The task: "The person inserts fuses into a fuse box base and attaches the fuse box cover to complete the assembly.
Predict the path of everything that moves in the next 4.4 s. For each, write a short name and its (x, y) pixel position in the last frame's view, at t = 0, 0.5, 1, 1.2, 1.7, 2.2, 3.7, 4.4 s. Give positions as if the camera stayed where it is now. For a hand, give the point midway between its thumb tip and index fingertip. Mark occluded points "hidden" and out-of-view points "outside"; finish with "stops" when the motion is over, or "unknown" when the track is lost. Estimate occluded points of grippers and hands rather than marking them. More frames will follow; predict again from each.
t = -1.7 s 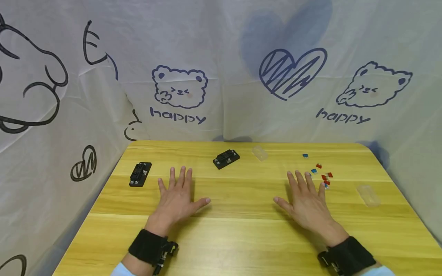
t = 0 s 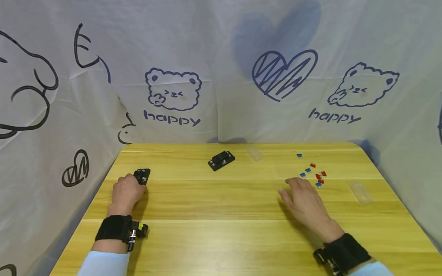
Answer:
black fuse box base: (140, 177) (174, 189) (209, 199) (218, 200) (238, 208) stops
blue blade fuse: (303, 175) (303, 175) (303, 175) (303, 175) (303, 175) (303, 175) hidden (239, 194)
left hand: (142, 183) (170, 190) (204, 197) (212, 197) (230, 205) (230, 206) (232, 209) (232, 209)
right hand: (279, 184) (281, 191) (274, 194) (272, 195) (267, 198) (288, 183) (284, 174) (239, 192)

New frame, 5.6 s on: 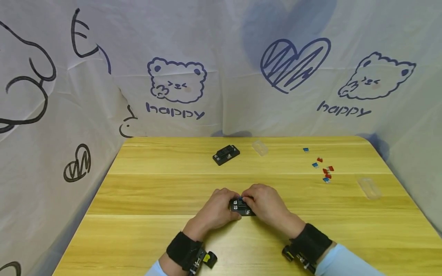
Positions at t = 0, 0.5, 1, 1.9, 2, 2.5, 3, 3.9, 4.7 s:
right hand: (240, 195) (240, 195) (241, 195) (241, 195) (241, 195) (240, 196) (240, 195) (309, 171) (324, 172)

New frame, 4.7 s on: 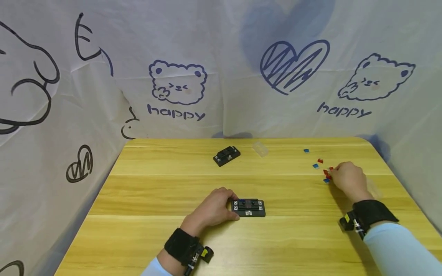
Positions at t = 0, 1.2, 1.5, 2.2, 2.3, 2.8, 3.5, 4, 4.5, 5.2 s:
red blade fuse: (329, 176) (328, 176) (316, 166) (264, 190) (259, 195) (252, 196) (245, 201) stops
right hand: (325, 173) (322, 174) (305, 170) (259, 188) (256, 190) (248, 193) (242, 198) stops

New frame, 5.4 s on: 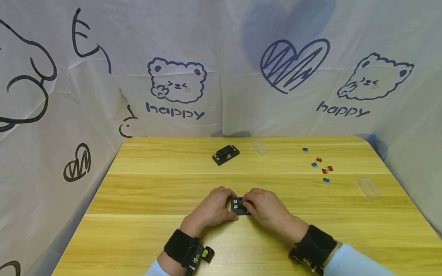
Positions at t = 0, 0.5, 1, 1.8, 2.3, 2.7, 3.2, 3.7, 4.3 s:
red blade fuse: (243, 202) (243, 202) (242, 202) (242, 202) (248, 199) (289, 185) (295, 186) stops
right hand: (241, 199) (241, 199) (241, 199) (240, 201) (246, 196) (284, 182) (293, 181) (319, 176) (316, 176)

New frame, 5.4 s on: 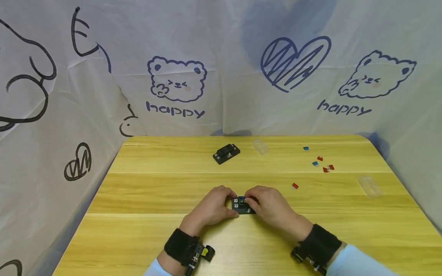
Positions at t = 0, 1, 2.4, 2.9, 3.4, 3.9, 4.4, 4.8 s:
red blade fuse: (295, 186) (295, 186) (295, 186) (295, 186) (295, 186) (295, 186) (294, 184) (281, 185)
right hand: (243, 196) (240, 198) (254, 190) (280, 177) (305, 167) (289, 180) stops

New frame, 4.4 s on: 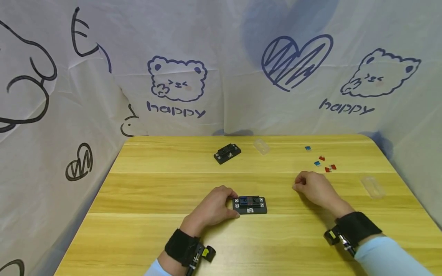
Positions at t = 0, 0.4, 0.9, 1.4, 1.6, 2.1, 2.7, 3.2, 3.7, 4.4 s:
red blade fuse: (296, 184) (282, 186) (264, 188) (254, 195) (254, 197) stops
right hand: (289, 182) (289, 180) (261, 186) (252, 192) (251, 192) (252, 193) (252, 194) (252, 194) (252, 194) (293, 173)

